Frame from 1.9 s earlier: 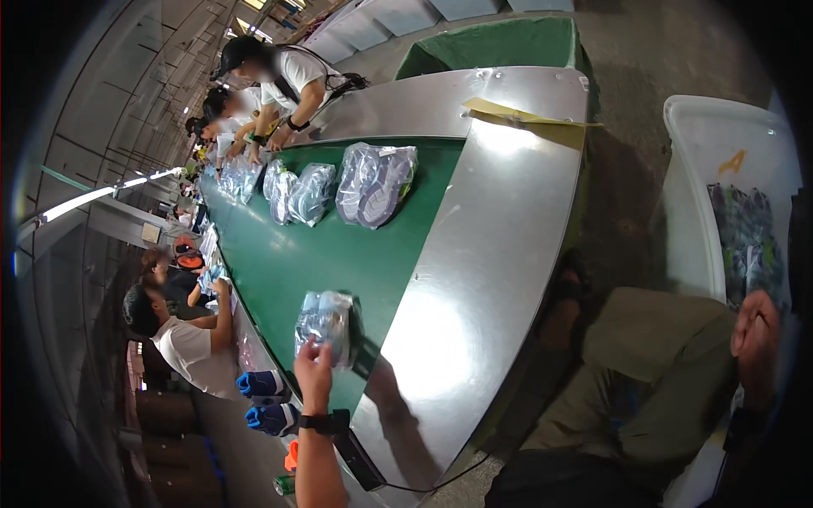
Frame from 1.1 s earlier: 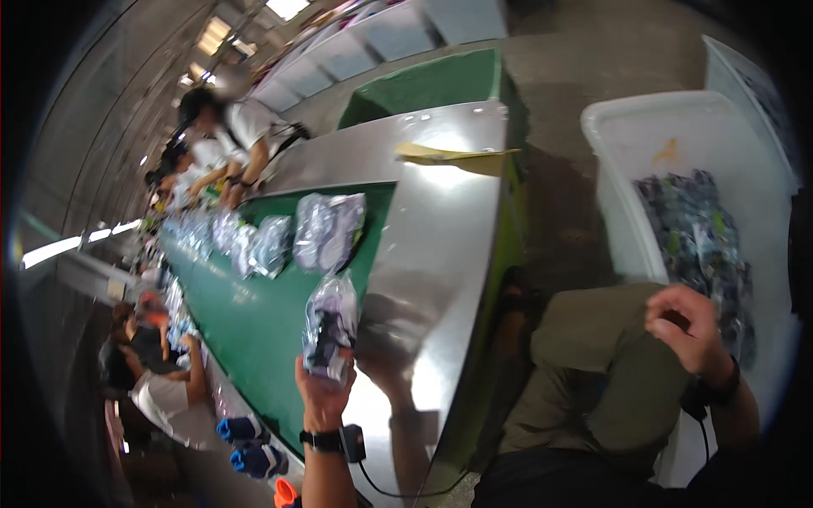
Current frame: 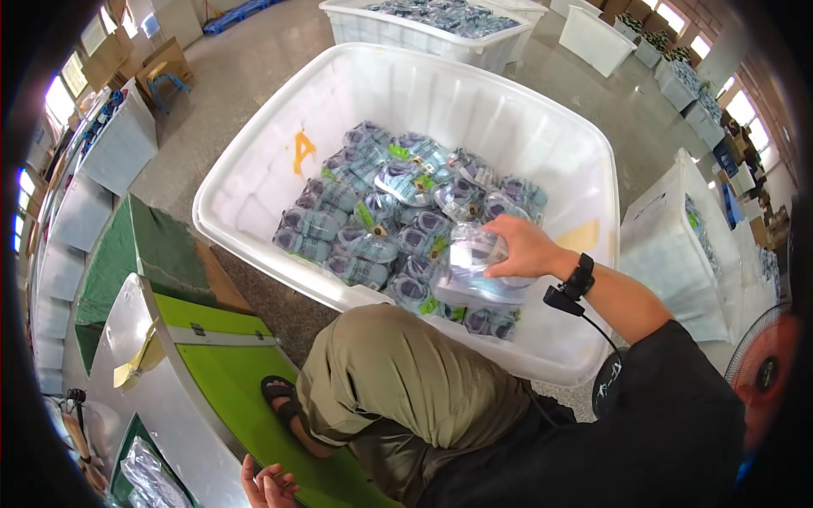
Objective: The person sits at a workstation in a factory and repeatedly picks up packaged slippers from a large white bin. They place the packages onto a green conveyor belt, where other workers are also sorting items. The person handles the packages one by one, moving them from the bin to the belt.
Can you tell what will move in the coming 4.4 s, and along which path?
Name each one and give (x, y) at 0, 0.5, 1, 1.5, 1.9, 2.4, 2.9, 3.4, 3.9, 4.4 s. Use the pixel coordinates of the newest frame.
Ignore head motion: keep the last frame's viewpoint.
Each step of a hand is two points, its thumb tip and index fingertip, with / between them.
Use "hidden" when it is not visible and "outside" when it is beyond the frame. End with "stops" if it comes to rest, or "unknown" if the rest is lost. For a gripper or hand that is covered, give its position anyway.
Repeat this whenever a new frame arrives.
bagged pair of blue-purple slippers: (152, 476) (152, 476) (152, 476) (164, 483) outside outside (250, 483) (310, 484) (428, 186) (498, 245)
left hand: (264, 480)/(250, 458) (255, 495)/(246, 478) outside/(177, 505) (182, 500)/(187, 503) outside outside outside/(220, 495) outside/(274, 478) (323, 462)/(309, 438) (309, 453)/(299, 431)
right hand: (492, 273)/(484, 233) (479, 274)/(471, 241) (356, 401)/(324, 379) (355, 410)/(331, 398) (352, 415)/(328, 403) (348, 419)/(325, 407) (345, 443)/(304, 439) (332, 478)/(300, 496) (459, 236)/(463, 173) (465, 298)/(462, 281)

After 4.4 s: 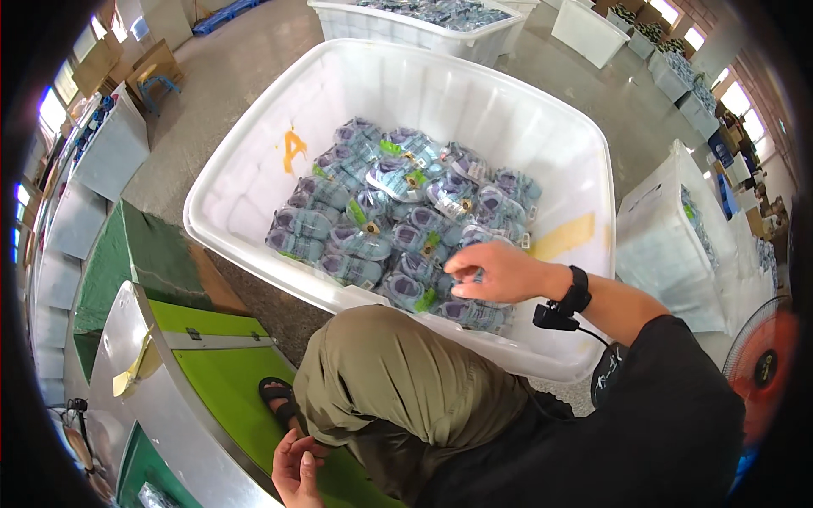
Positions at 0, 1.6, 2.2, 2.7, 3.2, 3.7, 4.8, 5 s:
bagged pair of blue-purple slippers: outside outside outside outside outside outside (183, 491) (181, 495)
left hand: (307, 455)/(296, 433) (361, 432)/(342, 414) (355, 432)/(336, 416) (355, 433)/(337, 416) (357, 437)/(335, 413) (353, 434)/(333, 416) (185, 503)/(190, 507) outside
right hand: (458, 296)/(455, 279) (316, 452)/(314, 437) (311, 453)/(315, 430) (310, 454)/(314, 429) (309, 455)/(313, 429) (309, 450)/(313, 425) (306, 437)/(306, 419) (308, 437)/(308, 419)

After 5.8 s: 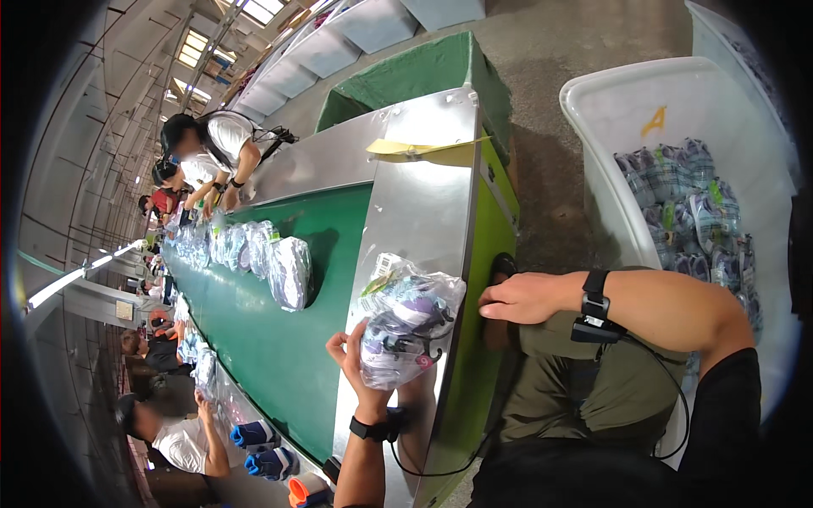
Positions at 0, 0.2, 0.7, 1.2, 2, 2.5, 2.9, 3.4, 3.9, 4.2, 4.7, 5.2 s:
bagged pair of blue-purple slippers: (406, 321) (420, 338) (433, 321) (465, 339) (496, 339) (481, 333) (496, 336) (485, 331) (522, 311) (754, 390) hidden hidden
left hand: (392, 349)/(366, 328) (394, 352)/(371, 336) (403, 355)/(392, 329) (398, 357)/(427, 330) (421, 362)/(451, 329) (450, 372)/(450, 338) (483, 378)/(462, 351) (471, 375)/(463, 352) (442, 347)/(460, 318) (528, 340)/(550, 316) (474, 314)/(492, 301) (379, 308)/(376, 294)
right hand: (483, 311)/(486, 303) (468, 287)/(459, 296) (469, 321)/(449, 259) (469, 345)/(452, 309) (480, 318)/(484, 283) (475, 329)/(475, 277) (487, 320)/(479, 283) (498, 293)/(475, 261) (464, 292)/(454, 304) (702, 305)/(675, 307) unknown

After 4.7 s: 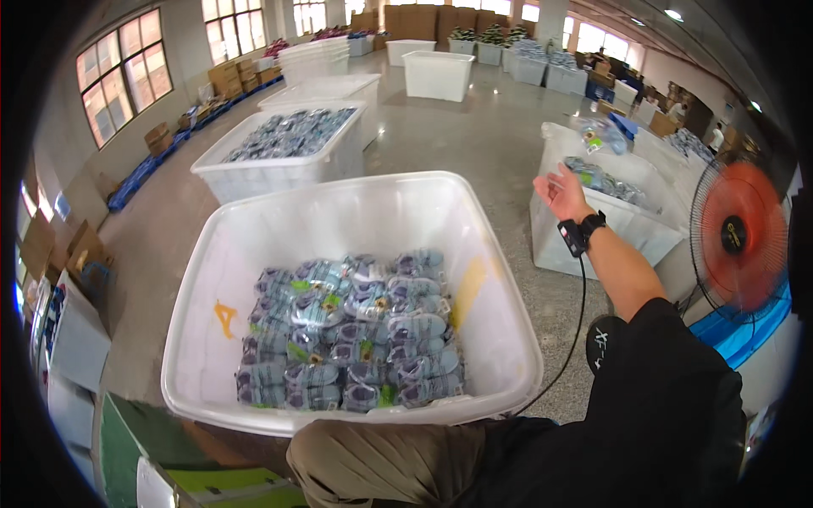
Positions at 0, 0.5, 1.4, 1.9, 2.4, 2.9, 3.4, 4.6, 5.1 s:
bagged pair of blue-purple slippers: hidden hidden hidden outside outside (248, 378) (282, 299) (229, 331) (229, 331)
right hand: (559, 162)/(548, 174) (260, 402)/(265, 416) outside outside outside (293, 363)/(263, 350) (310, 293)/(287, 273) outside outside

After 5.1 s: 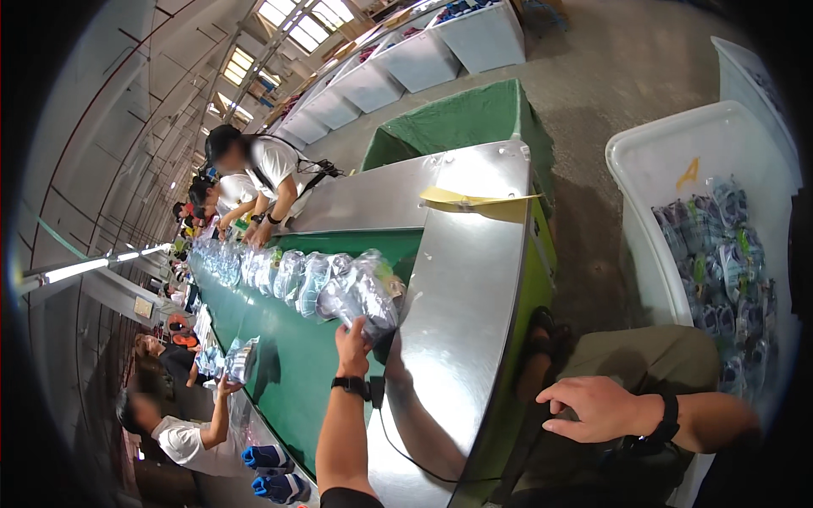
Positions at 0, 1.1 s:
bagged pair of blue-purple slippers: (363, 296) (463, 379)
left hand: (361, 317)/(358, 325) (414, 384)/(416, 353)

